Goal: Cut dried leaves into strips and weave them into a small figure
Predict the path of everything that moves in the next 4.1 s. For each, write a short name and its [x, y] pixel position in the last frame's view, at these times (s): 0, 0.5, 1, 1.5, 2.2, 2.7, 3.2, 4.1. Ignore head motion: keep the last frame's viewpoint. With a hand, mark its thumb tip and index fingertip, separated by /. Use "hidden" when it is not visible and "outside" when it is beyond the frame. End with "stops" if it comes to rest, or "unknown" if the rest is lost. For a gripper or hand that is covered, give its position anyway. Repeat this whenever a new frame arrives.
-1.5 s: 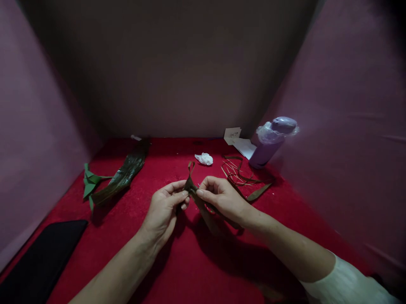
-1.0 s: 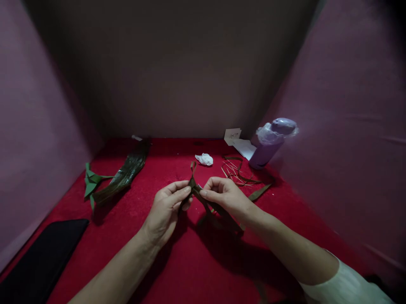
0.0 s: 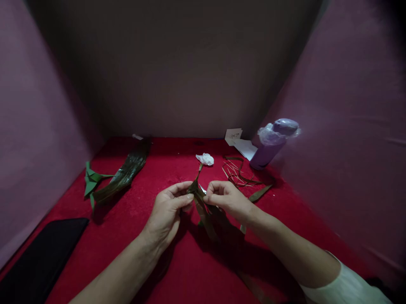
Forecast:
woven leaf figure with trailing strips: [195, 189] [197, 190] [198, 191] [200, 192] [195, 187] [197, 187] [195, 186] [201, 197]
left hand: [197, 196]/[194, 184] [199, 199]/[197, 187] [200, 200]/[198, 188] [201, 194]/[200, 190] [194, 186]/[193, 185] [195, 186]/[196, 184] [196, 187]/[196, 188] [203, 196]/[203, 191]
right hand: [204, 198]/[210, 200] [201, 193]/[206, 196] [201, 194]/[211, 198] [200, 196]/[209, 199] [196, 206]/[201, 197] [205, 192]/[206, 201] [205, 192]/[207, 197] [216, 179]/[209, 181]

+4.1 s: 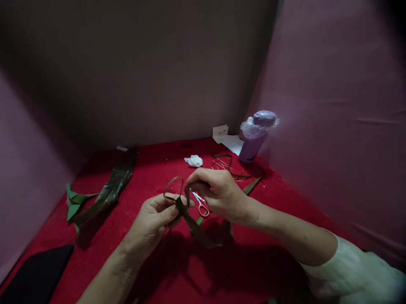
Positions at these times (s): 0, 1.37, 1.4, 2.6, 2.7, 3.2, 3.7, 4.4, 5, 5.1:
woven leaf figure with trailing strips: [181, 207] [178, 204] [178, 204] [178, 208] [177, 210] [182, 222] [184, 227] [184, 220] [172, 199] [168, 195]
left hand: [183, 205]/[184, 200] [177, 206]/[170, 196] [177, 206]/[169, 196] [172, 217]/[173, 200] [172, 220]/[174, 204] [165, 228]/[174, 227] [166, 250]/[175, 251] [168, 246]/[183, 238] [171, 205]/[167, 197] [170, 200]/[165, 192]
right hand: [197, 185]/[189, 188] [186, 186]/[181, 195] [186, 186]/[182, 194] [191, 207]/[186, 211] [192, 209]/[184, 212] [203, 224]/[189, 231] [201, 231]/[191, 234] [206, 235]/[191, 234] [206, 192]/[201, 195] [206, 193]/[203, 199]

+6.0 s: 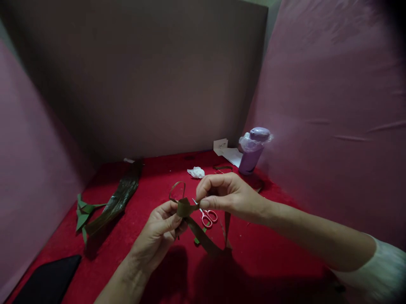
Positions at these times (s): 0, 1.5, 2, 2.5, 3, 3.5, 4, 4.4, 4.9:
woven leaf figure with trailing strips: [184, 209] [178, 205] [183, 206] [186, 208] [178, 200] [182, 205] [178, 201] [180, 203] [172, 199]
left hand: [184, 214]/[182, 207] [179, 207]/[180, 203] [183, 209]/[179, 207] [188, 212]/[183, 209] [180, 206]/[175, 201] [184, 208]/[180, 205] [179, 205]/[177, 198] [181, 207]/[181, 196] [174, 202]/[173, 196]
right hand: [200, 207]/[201, 204] [205, 184]/[207, 187] [210, 172]/[217, 194] [212, 194]/[224, 198] [196, 185]/[197, 196] [187, 189]/[194, 193] [186, 188]/[185, 188] [184, 185]/[183, 187] [190, 192]/[186, 190]

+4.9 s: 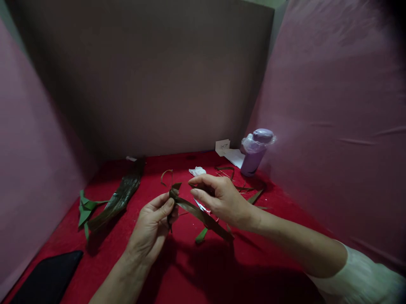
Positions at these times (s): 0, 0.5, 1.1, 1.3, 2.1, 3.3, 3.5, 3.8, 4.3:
right hand: [193, 190]/[189, 188] [198, 189]/[190, 189] [198, 191]/[190, 190] [198, 191]/[190, 191] [199, 193]/[190, 195] [208, 189]/[202, 192] [209, 189]/[203, 192] [210, 189]/[205, 192] [213, 191]/[212, 196]

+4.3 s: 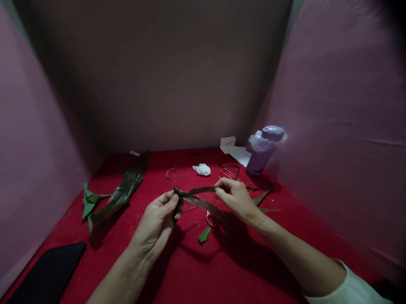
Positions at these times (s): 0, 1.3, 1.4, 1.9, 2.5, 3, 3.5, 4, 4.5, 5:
woven leaf figure with trailing strips: [179, 194] [178, 195] [179, 194] [186, 198] [198, 208] [201, 213] [186, 197] [182, 197] [188, 202] [192, 204]
left hand: [181, 196]/[180, 196] [181, 196]/[180, 196] [181, 197]/[180, 197] [189, 200]/[189, 199] [198, 207]/[199, 206] [201, 212]/[202, 215] [187, 199]/[187, 201] [183, 198]/[184, 197] [188, 203]/[190, 199] [191, 207]/[187, 202]
right hand: [218, 190]/[216, 194] [206, 202]/[203, 204] [205, 202]/[205, 206] [202, 203]/[198, 203] [195, 199]/[196, 198] [196, 194]/[203, 204] [199, 207]/[200, 213] [211, 197]/[212, 204] [201, 184]/[203, 192] [189, 181]/[187, 185]

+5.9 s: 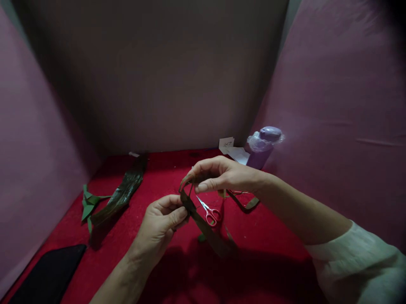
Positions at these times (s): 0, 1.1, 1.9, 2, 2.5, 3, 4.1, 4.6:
woven leaf figure with trailing strips: [189, 208] [194, 209] [201, 219] [201, 220] [205, 220] [205, 222] [209, 227] [208, 228]
left hand: [189, 208]/[186, 203] [192, 213]/[189, 200] [196, 226]/[198, 214] [197, 226]/[198, 212] [197, 228]/[204, 219] [197, 229]/[206, 222] [198, 234]/[209, 227] [197, 234]/[207, 219]
right hand: [198, 189]/[186, 184] [207, 200]/[198, 199] [201, 204]/[202, 210] [203, 207]/[204, 207] [205, 207]/[203, 203] [215, 207]/[205, 211] [216, 219]/[212, 219] [224, 224]/[211, 230]

